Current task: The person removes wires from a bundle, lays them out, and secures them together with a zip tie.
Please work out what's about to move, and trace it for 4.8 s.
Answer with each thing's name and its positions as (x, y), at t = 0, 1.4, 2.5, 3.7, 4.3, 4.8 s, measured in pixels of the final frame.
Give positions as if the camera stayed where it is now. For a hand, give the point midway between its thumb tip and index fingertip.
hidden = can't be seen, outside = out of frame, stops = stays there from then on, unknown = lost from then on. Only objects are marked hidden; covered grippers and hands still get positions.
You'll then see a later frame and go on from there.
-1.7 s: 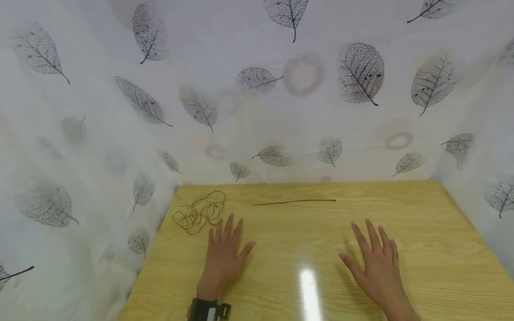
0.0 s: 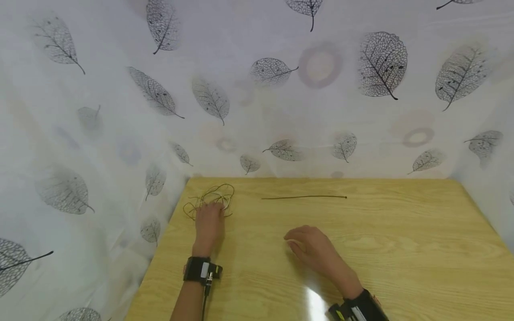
white wire: hidden (226, 210) (250, 211) (301, 222) (315, 229) (325, 248)
tangled wire bundle: (210, 202) (218, 205) (222, 214) (222, 216) (216, 216) (216, 216)
left hand: (224, 211) (222, 201) (217, 211) (226, 215) (245, 224) (244, 240)
right hand: (287, 242) (238, 220) (305, 214) (371, 230) (383, 238) (402, 254)

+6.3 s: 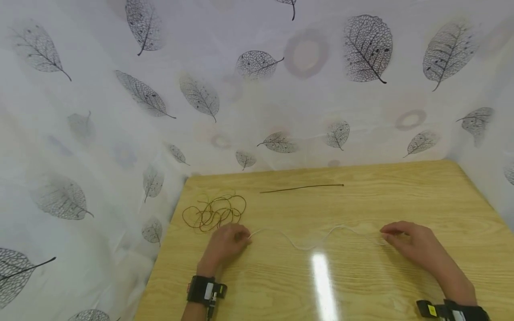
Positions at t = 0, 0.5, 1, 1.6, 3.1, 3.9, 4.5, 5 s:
yellow wire: hidden hidden hidden hidden (226, 205) (230, 193) (228, 190) (256, 200)
left hand: (250, 240) (253, 239) (237, 225) (221, 212) (220, 207) (199, 207) (177, 207) (186, 214)
right hand: (382, 234) (377, 238) (368, 232) (324, 214) (241, 203) (258, 184) (271, 178) (325, 188)

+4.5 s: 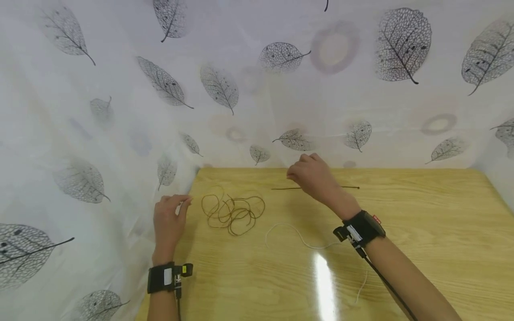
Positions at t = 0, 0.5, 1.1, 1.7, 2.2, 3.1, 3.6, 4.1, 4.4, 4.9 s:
yellow wire: (243, 185) (271, 198) (331, 225) (339, 242) (339, 245) (337, 230) stops
left hand: (190, 199) (199, 207) (233, 221) (248, 236) (255, 236) (239, 208) (242, 217) unknown
right hand: (287, 177) (344, 190) (432, 231) (428, 250) (410, 251) (389, 229) (360, 217) (309, 204) (268, 197) (249, 199)

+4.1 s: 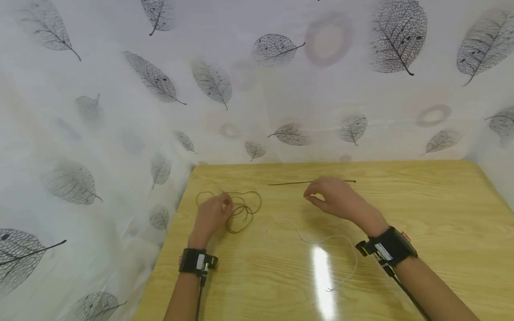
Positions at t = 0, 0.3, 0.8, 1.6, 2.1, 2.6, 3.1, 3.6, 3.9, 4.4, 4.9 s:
yellow-green wire: hidden hidden (232, 189) (244, 186) (311, 219) (315, 226) (313, 226) (309, 223) (304, 222) stops
right hand: (305, 200) (264, 194) (245, 196) (287, 181) (370, 216) (374, 232) (362, 236) (356, 236) (350, 227) (285, 204) (238, 199)

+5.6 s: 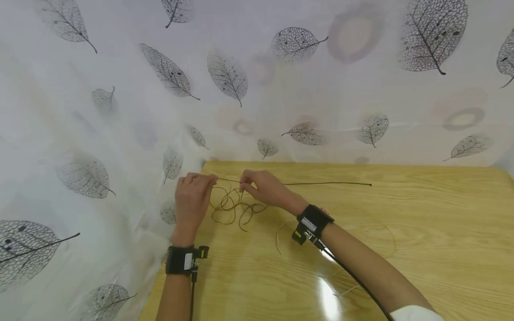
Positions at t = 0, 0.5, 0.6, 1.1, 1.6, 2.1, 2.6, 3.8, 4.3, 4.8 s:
brown wire: (246, 200) (248, 182) (249, 179) (244, 167) (304, 199) (334, 221) (333, 226) (303, 201) stops
left hand: (215, 179) (188, 172) (181, 172) (173, 174) (233, 201) (259, 219) (255, 222) (262, 228) (261, 216) (261, 220)
right hand: (240, 187) (243, 183) (250, 181) (292, 167) (380, 200) (420, 227) (422, 234) (389, 236) (320, 233) (311, 237)

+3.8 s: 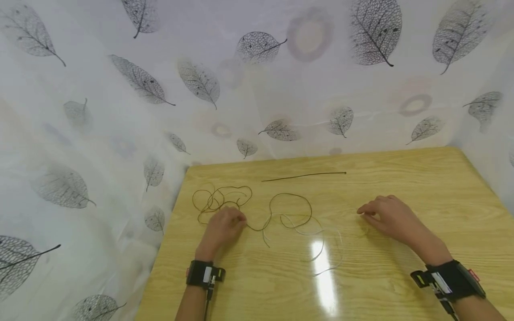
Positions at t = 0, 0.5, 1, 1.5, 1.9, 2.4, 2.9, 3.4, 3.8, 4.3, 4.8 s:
left hand: (245, 223) (243, 212) (244, 216) (241, 216) (239, 215) (240, 215) (242, 218) (245, 221) (247, 221) (224, 206) (228, 192)
right hand: (359, 217) (299, 222) (292, 227) unknown

